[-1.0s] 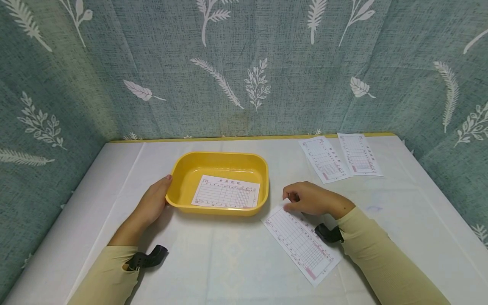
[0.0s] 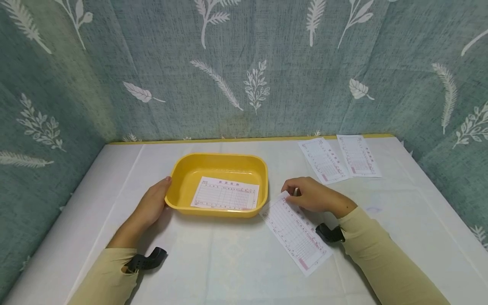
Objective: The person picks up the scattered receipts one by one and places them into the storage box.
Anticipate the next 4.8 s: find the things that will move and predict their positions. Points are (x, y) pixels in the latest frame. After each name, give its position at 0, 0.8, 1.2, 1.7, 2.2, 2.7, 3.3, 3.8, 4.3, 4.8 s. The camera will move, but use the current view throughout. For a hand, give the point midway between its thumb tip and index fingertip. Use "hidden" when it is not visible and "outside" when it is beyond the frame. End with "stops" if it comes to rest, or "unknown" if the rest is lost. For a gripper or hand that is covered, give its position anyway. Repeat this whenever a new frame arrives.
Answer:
white receipt with red print: (297, 232) (296, 223) (296, 214) (295, 206) (296, 200) (298, 197) (296, 196) (292, 196) (291, 196) (286, 190)
right hand: (278, 197) (282, 187) (286, 180) (291, 171) (294, 164) (295, 161) (294, 158) stops

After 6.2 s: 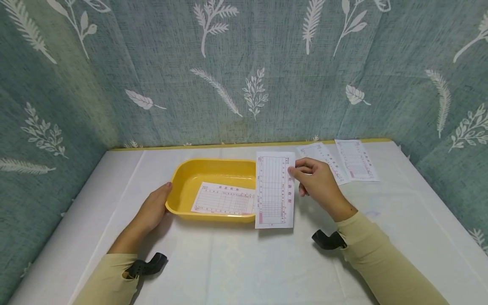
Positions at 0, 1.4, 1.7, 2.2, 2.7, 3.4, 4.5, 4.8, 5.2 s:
white receipt with red print: (275, 190) (270, 186) (273, 182) (274, 180) (271, 185) (272, 185) (272, 185) (268, 185) (263, 186)
right hand: (283, 167) (279, 176) (280, 172) (281, 168) (278, 175) (276, 174) (275, 170) (270, 169) (264, 170)

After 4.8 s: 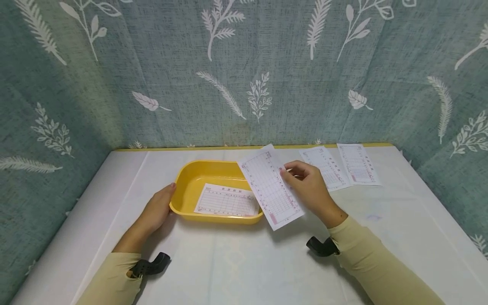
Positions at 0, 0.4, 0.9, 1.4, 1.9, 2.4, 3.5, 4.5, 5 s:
white receipt with red print: (271, 187) (266, 188) (258, 186) (251, 179) (245, 179) (234, 180) (226, 184) (225, 199) (224, 200)
right hand: (273, 172) (268, 172) (260, 168) (253, 162) (249, 163) (239, 166) (229, 171) (225, 183) (224, 187)

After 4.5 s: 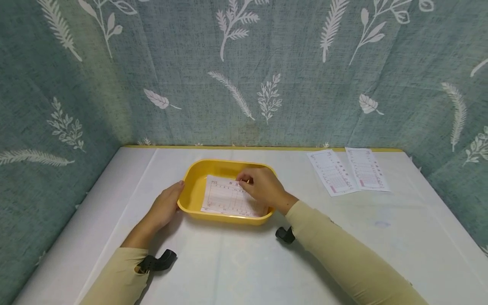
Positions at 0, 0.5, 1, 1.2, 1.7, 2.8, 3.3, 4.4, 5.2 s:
right hand: (232, 183) (232, 187) (232, 190) (232, 190) (232, 193) (234, 181) (240, 169) (275, 169) (302, 162)

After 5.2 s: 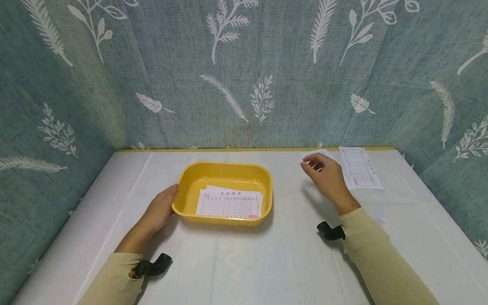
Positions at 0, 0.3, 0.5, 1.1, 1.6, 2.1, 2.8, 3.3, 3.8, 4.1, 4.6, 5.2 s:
white receipt with red print: (318, 152) (318, 152) (318, 152) (318, 152) (318, 152) (318, 152) (318, 152) (318, 152) (327, 167) (327, 168) (328, 168) (322, 171)
right hand: (295, 163) (301, 163) (304, 162) (312, 160) (319, 162) (324, 164) (327, 172) (331, 175) (333, 175) (333, 177) (333, 177) (328, 178)

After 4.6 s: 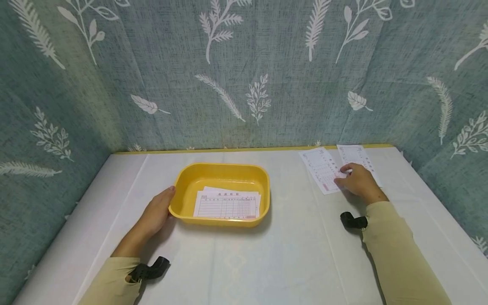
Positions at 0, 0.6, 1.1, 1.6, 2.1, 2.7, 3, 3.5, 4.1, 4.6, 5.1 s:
white receipt with red print: (322, 170) (316, 174) (311, 176) (308, 175) (306, 177) (305, 178) (305, 178) (304, 177) (303, 174) (302, 171) (298, 168)
right hand: (331, 176) (326, 176) (322, 177) (318, 177) (317, 174) (318, 174) (318, 172) (318, 170) (318, 165) (317, 163) (314, 160)

